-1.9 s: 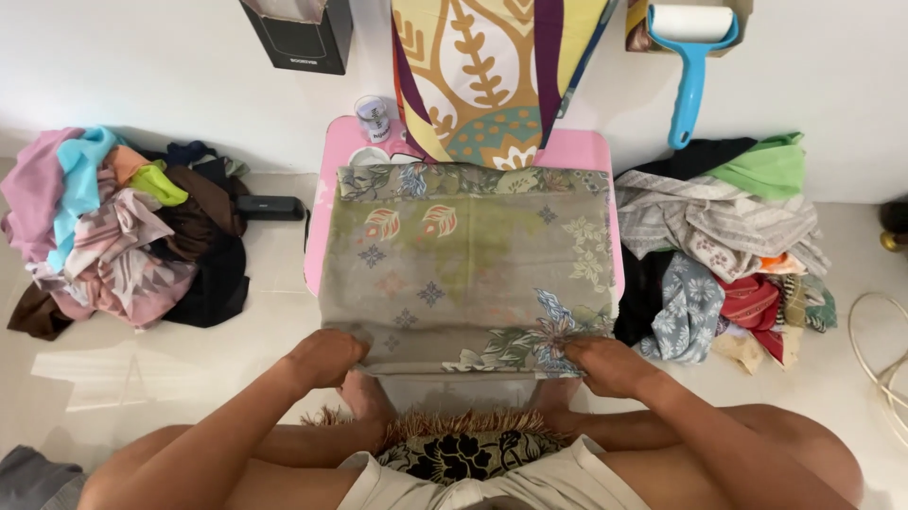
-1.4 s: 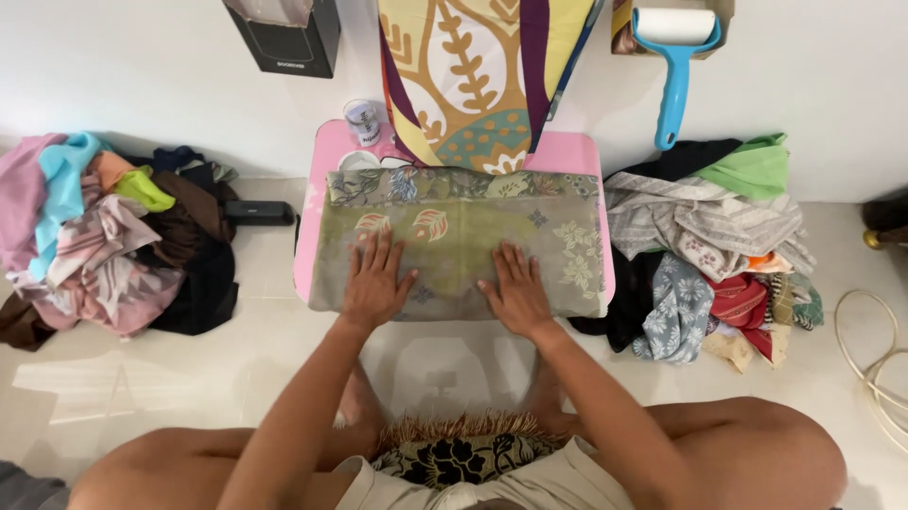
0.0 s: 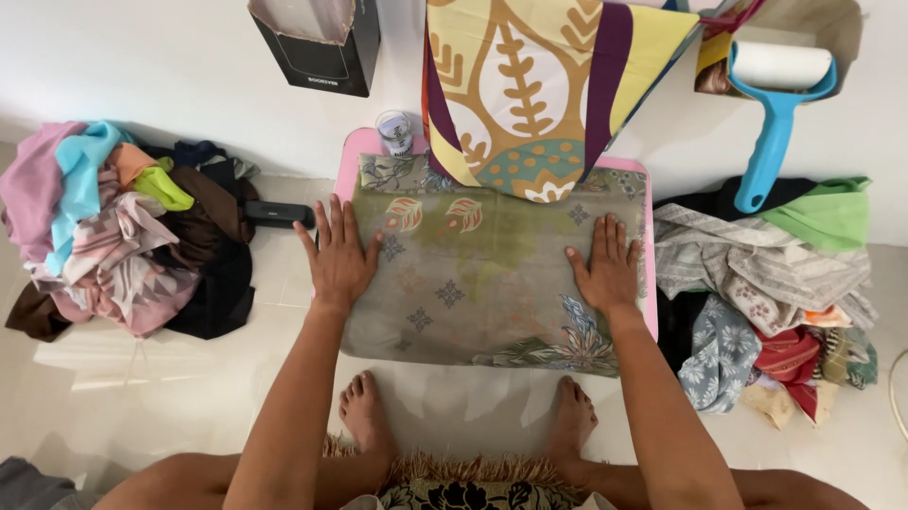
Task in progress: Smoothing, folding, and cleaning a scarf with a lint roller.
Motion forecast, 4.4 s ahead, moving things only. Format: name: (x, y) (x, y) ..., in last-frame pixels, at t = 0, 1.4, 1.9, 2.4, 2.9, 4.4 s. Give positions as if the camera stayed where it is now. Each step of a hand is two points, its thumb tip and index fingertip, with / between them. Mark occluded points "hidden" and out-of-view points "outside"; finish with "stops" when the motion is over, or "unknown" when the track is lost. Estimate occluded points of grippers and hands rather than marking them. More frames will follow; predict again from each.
left hand: (380, 236)/(348, 204) (418, 274)/(398, 236) (447, 266)/(427, 230) (448, 268)/(426, 230) (430, 272)/(415, 237) (421, 307)/(399, 261)
right hand: (568, 248)/(600, 221) (555, 275)/(583, 240) (501, 267)/(523, 230) (580, 281)/(602, 242) (525, 273)/(545, 236) (566, 354)/(583, 285)

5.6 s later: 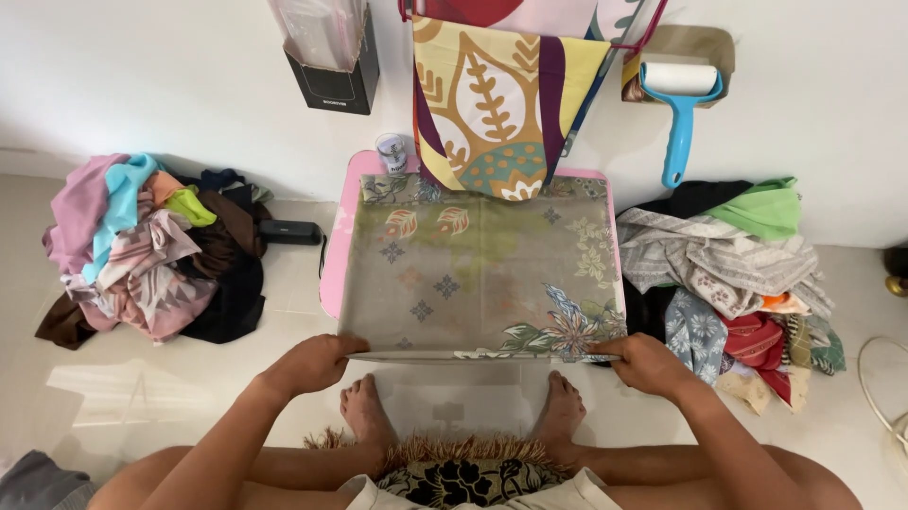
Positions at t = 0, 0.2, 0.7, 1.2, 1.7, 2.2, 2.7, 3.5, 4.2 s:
olive-grey floral scarf: (482, 269) (483, 275) (477, 264) (476, 261) (474, 262) (475, 261) (476, 264) (475, 263) (472, 248)
left hand: (340, 358)/(366, 349) (338, 361)/(353, 366) (337, 250)/(346, 251) (347, 232)/(349, 234) (344, 241)/(339, 233) (350, 259)/(330, 241) (344, 291)/(326, 265) (393, 273)/(380, 245) (413, 272)/(402, 240)
right hand: (620, 364)/(593, 353) (621, 368)/(613, 378) (610, 258)/(609, 253) (602, 246)/(611, 255) (596, 247)/(600, 250) (595, 255)/(613, 242) (593, 265)/(612, 250) (529, 272)/(547, 243) (509, 267)/(533, 230)

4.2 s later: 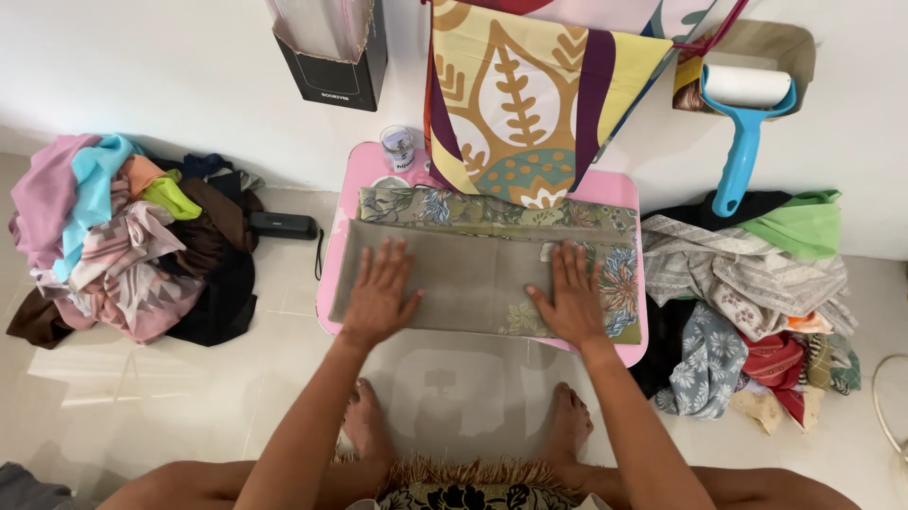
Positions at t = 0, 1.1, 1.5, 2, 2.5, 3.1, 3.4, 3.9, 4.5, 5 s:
olive-grey floral scarf: (488, 266) (479, 268) (486, 270) (483, 276) (481, 297) (474, 272) stops
left hand: (423, 291)/(412, 255) (412, 289)/(405, 255) (377, 251)/(376, 228) (329, 328)/(325, 315) (315, 356)/(324, 351) (338, 246)/(333, 229) (341, 240)/(337, 227) (345, 238)/(335, 221) (453, 293)/(451, 266) (432, 295)/(416, 262)
right hand: (527, 288)/(554, 248) (558, 294)/(563, 263) (569, 271)/(567, 252) (618, 355)/(610, 341) (633, 393)/(618, 381) (612, 277)/(619, 267) (602, 270)/(611, 265) (605, 265)/(616, 259) (481, 298)/(484, 273) (514, 306)/(527, 270)

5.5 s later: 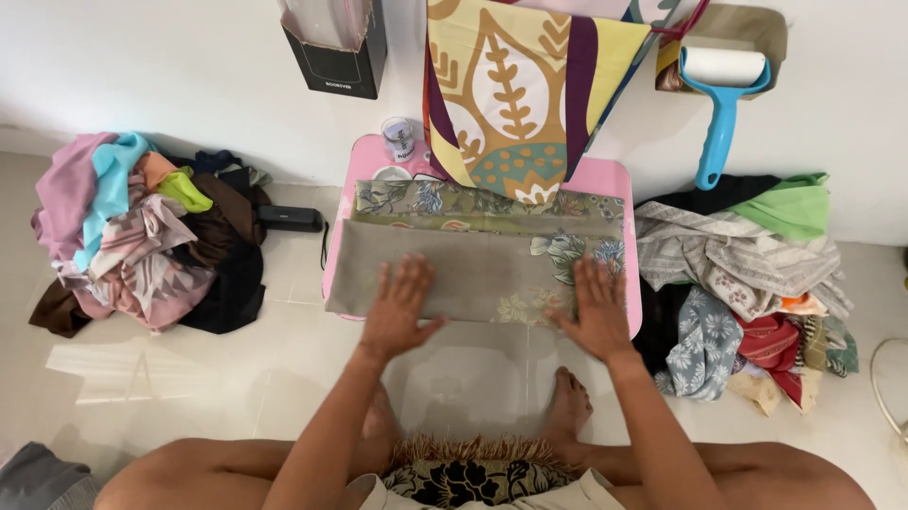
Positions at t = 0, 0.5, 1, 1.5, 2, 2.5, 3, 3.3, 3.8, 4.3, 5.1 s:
left hand: (445, 320)/(431, 268) (460, 313)/(467, 290) (417, 316)/(413, 279) (395, 279)/(382, 263) (365, 201)/(358, 161) (364, 190)/(369, 171) (408, 284)/(410, 264) (384, 225)/(391, 205) (392, 185)/(392, 162) (392, 233)/(382, 211) (348, 231)/(347, 219)
right hand: (544, 310)/(575, 262) (503, 320)/(495, 280) (523, 327)/(536, 281) (552, 294)/(569, 264) (532, 221)/(529, 220) (527, 207)/(533, 173) (515, 272)/(522, 247) (531, 229)/(530, 217) (558, 201)/(566, 183) (587, 219)/(591, 202) (610, 249)/(615, 242)

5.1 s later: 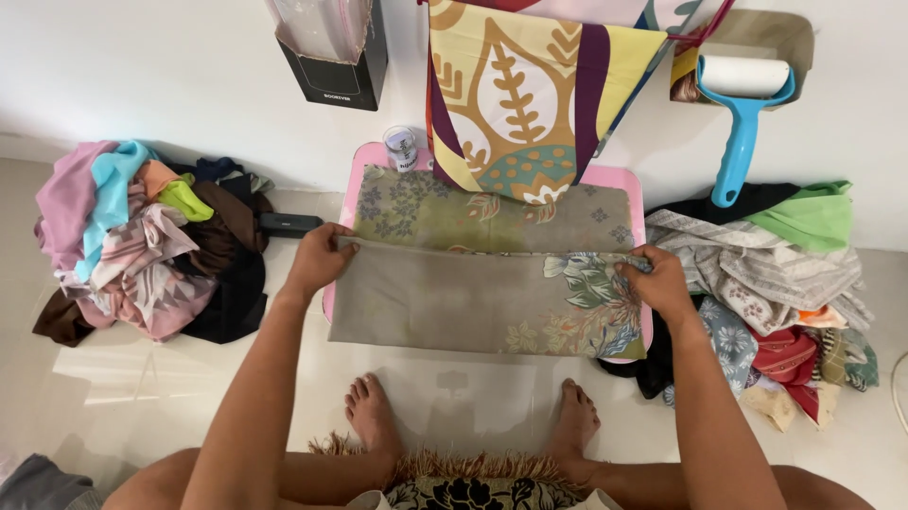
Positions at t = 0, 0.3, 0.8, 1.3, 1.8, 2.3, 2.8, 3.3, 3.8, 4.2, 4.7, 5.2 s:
left hand: (353, 250)/(352, 238) (356, 249)/(353, 235) (416, 292)/(401, 262) stops
right hand: (621, 266)/(626, 258) (615, 273)/(623, 267) (549, 298)/(573, 266) (550, 290)/(572, 259) (549, 288)/(572, 256) (513, 292)/(539, 255) (492, 304)/(511, 263) (555, 290)/(584, 259) stops

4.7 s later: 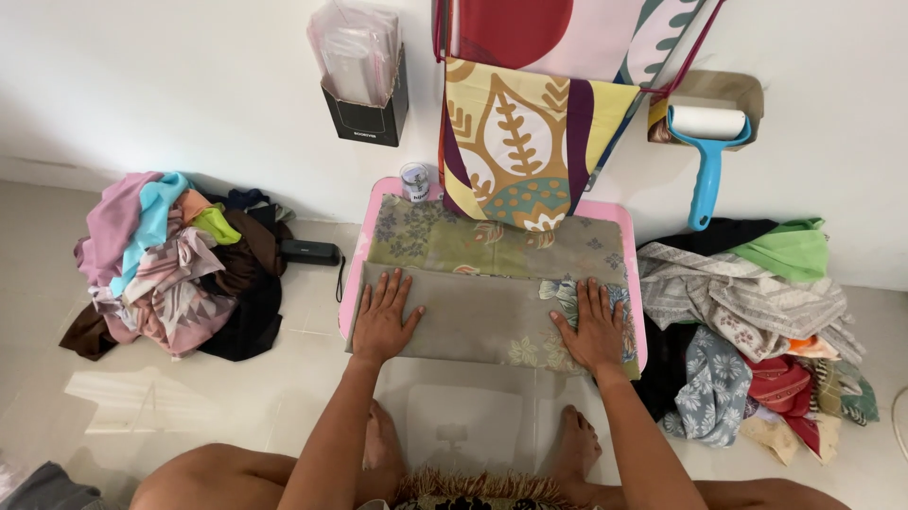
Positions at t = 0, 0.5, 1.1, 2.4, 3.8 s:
left hand: (423, 307)/(409, 277) (423, 307)/(408, 278) (424, 308)/(409, 278) (425, 307)/(410, 277) (480, 318)/(472, 285)
right hand: (551, 311)/(579, 283) (552, 309)/(579, 282) (553, 309)/(580, 281) (552, 308)/(580, 280) (503, 319)/(518, 286)

